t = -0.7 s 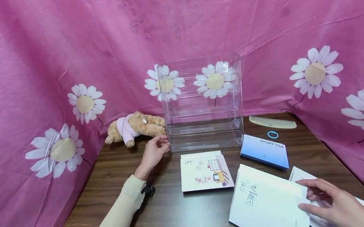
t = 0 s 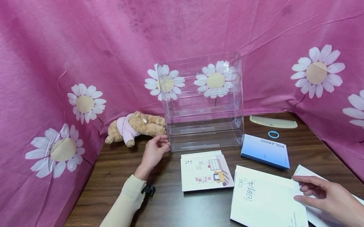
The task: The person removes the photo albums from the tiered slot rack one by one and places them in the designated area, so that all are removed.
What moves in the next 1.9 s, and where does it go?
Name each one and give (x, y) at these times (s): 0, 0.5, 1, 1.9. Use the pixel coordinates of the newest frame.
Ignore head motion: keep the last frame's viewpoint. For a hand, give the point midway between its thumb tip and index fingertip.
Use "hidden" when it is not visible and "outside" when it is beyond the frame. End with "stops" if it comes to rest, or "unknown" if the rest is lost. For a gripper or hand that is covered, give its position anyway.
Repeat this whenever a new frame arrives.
white photo album with faint pink print: (328, 198) (328, 198) (332, 206) (330, 214)

